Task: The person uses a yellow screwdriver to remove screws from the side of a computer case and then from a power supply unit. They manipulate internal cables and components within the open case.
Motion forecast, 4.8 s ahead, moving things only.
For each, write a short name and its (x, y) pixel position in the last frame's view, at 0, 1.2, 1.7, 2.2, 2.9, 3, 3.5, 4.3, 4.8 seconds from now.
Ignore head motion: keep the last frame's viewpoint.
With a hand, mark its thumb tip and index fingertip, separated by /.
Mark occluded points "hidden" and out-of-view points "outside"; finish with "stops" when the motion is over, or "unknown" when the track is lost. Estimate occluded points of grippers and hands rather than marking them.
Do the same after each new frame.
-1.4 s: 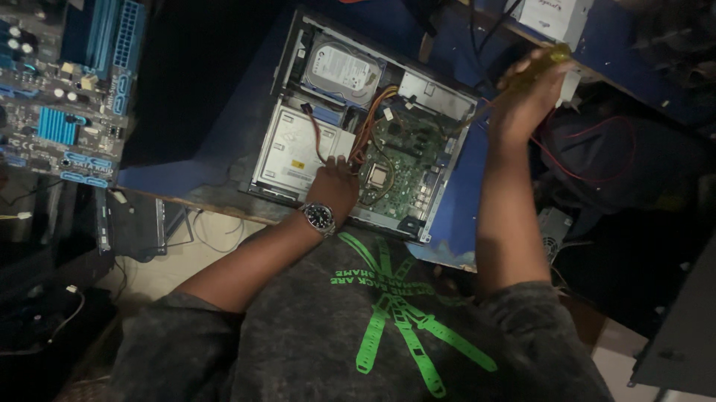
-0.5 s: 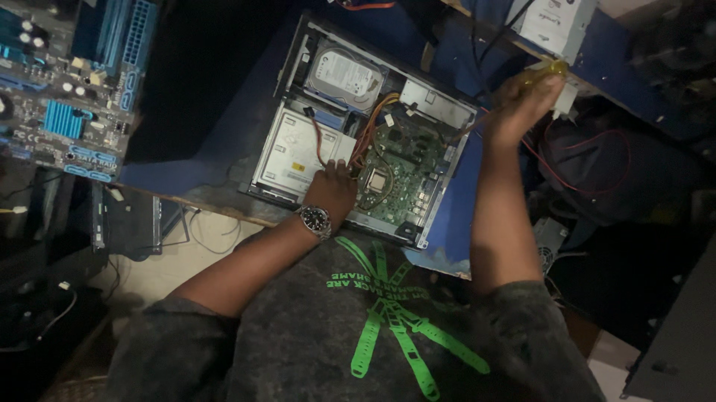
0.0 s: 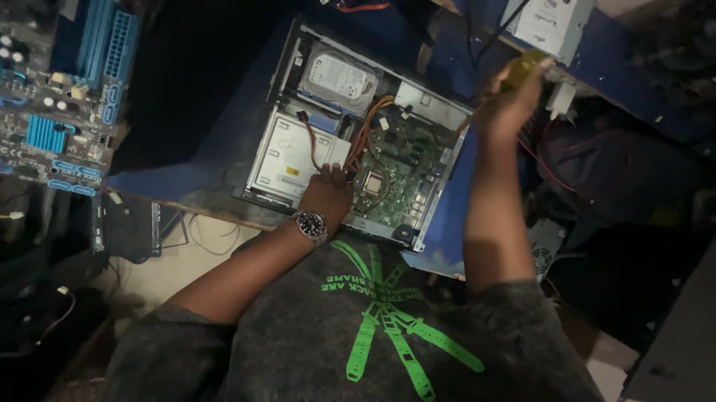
yellow screwdriver: (481, 109) (340, 161) (333, 139) (335, 139) (334, 144) (328, 150) (324, 152) (239, 181) (261, 158)
open computer case: (358, 137) (358, 137) (358, 137) (358, 137) (358, 137) (358, 137) (358, 137) (346, 160) (370, 174)
left hand: (343, 192)/(343, 184) (327, 192)/(326, 188) (326, 180)/(323, 176) (325, 182)/(323, 177) (322, 189)/(321, 188) (320, 194)/(317, 194) (318, 195)/(314, 194) (281, 236)/(240, 220) (290, 223)/(258, 192)
right hand: (560, 62)/(513, 75) (401, 162)/(397, 155) (413, 155)/(415, 150) (423, 150)/(424, 150) (414, 240)/(417, 237) (434, 255)/(432, 252) (496, 269)/(496, 266) (420, 192)/(441, 181) (422, 227)/(445, 221)

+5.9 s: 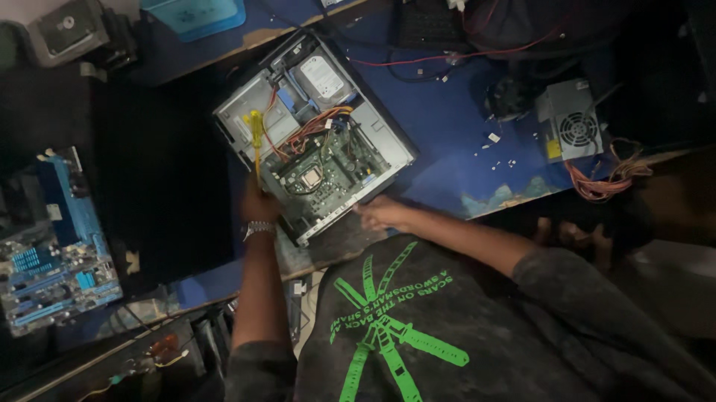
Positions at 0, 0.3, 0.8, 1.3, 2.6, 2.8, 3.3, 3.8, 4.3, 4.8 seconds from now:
yellow screwdriver: (257, 156) (285, 172) (421, 212) (445, 219) (442, 221) (441, 220) (448, 219) (457, 218) stops
left hand: (269, 183)/(257, 159) (291, 203)/(280, 196) (402, 210)/(400, 190) (419, 179)/(422, 173) (416, 173)/(416, 172) (416, 173)/(417, 172) (422, 182)/(423, 181) (427, 182)/(425, 179) (429, 185)/(423, 180) (427, 185)/(428, 175)
right hand: (348, 207)/(355, 214) (378, 191)/(379, 181) (434, 241)/(437, 236) (461, 252)/(463, 264) (470, 249)/(460, 271) (468, 248)/(459, 269) (472, 255)/(482, 244) (485, 252)/(494, 240) (482, 255)/(491, 251) (488, 262)/(492, 245)

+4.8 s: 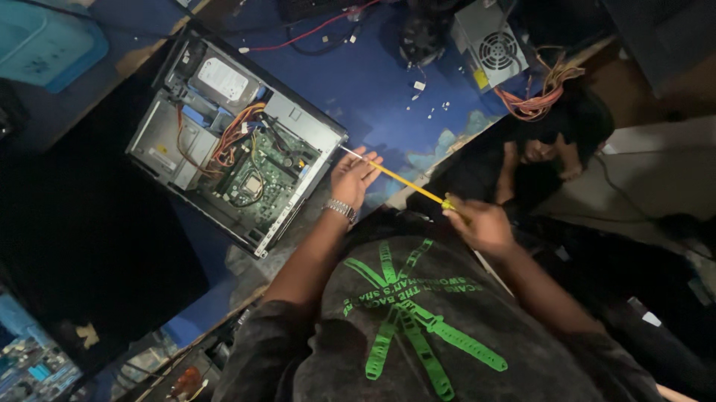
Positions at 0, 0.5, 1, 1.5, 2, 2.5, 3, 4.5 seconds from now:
yellow screwdriver: (405, 181) (397, 190) (390, 192) (390, 196) (393, 198) (395, 193) (395, 194) (436, 206)
left hand: (367, 155)/(366, 144) (363, 154)/(364, 144) (355, 150)/(357, 146) (349, 151)/(354, 145) (353, 153)/(359, 143) (333, 144)/(341, 135) (338, 144)/(341, 135) (388, 136)/(390, 138)
right hand: (444, 214)/(444, 195) (436, 212)/(425, 218) (423, 223)/(423, 219) (417, 226)/(419, 214) (421, 217)/(416, 222) (422, 220)/(432, 215) (427, 227)/(429, 214) (457, 241)/(461, 229)

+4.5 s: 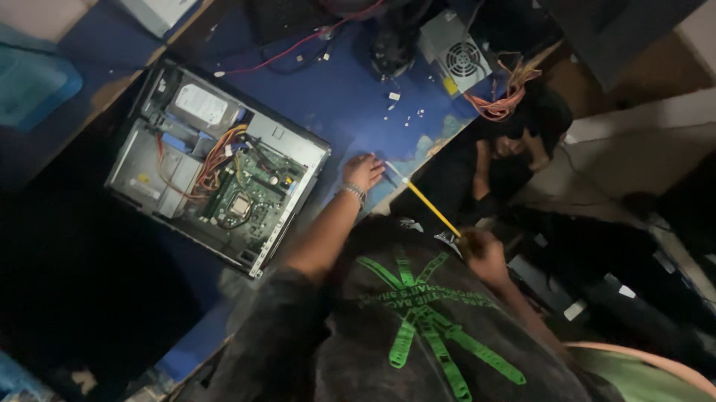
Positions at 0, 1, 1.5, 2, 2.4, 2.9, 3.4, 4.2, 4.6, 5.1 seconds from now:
yellow screwdriver: (430, 205) (389, 227) (372, 214) (375, 194) (375, 190) stops
left hand: (376, 144)/(378, 146) (369, 188)/(372, 177) (345, 167)/(342, 156) (343, 154)/(341, 148) (342, 155)/(341, 151) (344, 152)/(344, 154) (343, 150)/(348, 150) (349, 155)/(351, 150) (351, 153)/(355, 151) (357, 154)/(359, 152)
right hand: (454, 236)/(456, 225) (406, 258)/(407, 245) (382, 247)/(383, 226) (396, 216)/(396, 212) (398, 214)/(395, 206) (398, 205)/(400, 189) (395, 194)/(402, 216) (402, 213)/(402, 217) (387, 217)/(387, 216) (384, 225)/(393, 217)

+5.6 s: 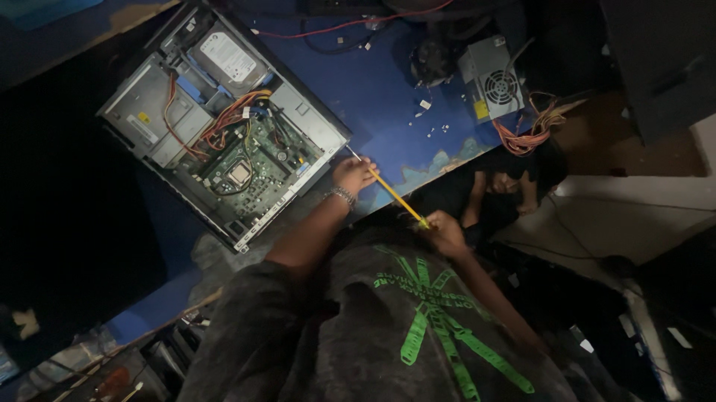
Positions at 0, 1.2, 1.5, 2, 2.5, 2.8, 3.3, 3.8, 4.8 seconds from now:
yellow screwdriver: (392, 191) (408, 195) (436, 205) (414, 208) (374, 207) (371, 208) (375, 212) (374, 208) (362, 212)
left hand: (373, 150)/(375, 150) (376, 131)/(382, 133) (420, 126)/(419, 132) (395, 149)/(403, 159) (353, 162)/(355, 158) (348, 160)/(351, 158) (348, 156)/(351, 153) (356, 165)/(354, 170) (347, 164)/(351, 162)
right hand: (396, 218)/(398, 211) (419, 219)/(421, 214) (445, 235)/(447, 225) (429, 242)/(427, 225) (393, 241)/(388, 230) (388, 241)/(386, 237) (394, 223)/(378, 248) (392, 231)/(395, 222) (375, 240)/(373, 243)

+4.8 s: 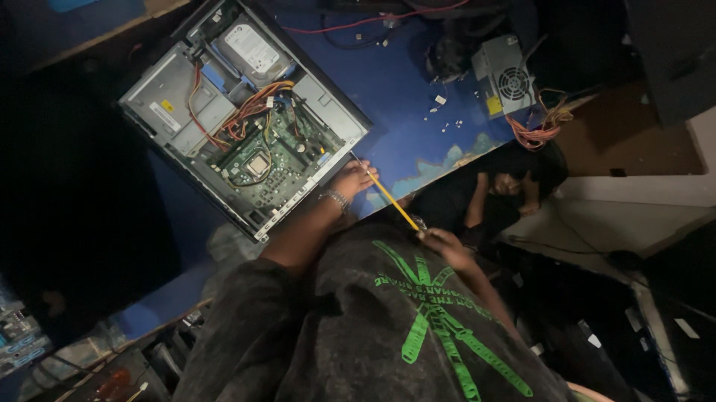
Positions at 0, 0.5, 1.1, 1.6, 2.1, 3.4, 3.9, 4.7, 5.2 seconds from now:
yellow screwdriver: (390, 198) (390, 198) (390, 198) (394, 198) (397, 195) (420, 210) (462, 199) (458, 158) (343, 67)
left hand: (375, 152)/(377, 150) (377, 154)/(376, 154) (372, 158)/(374, 151) (358, 144)/(365, 140) (371, 151)/(372, 151) (359, 147)/(367, 141) (434, 124)/(432, 132) (394, 164)/(395, 155) (368, 114)/(370, 110)
right hand: (406, 224)/(403, 227) (399, 230)/(400, 214) (405, 228)/(402, 221) (423, 216)/(416, 214) (424, 221)/(422, 202) (455, 231)/(457, 227) (474, 241)/(485, 236) (477, 203)/(483, 195) (497, 184)/(461, 130)

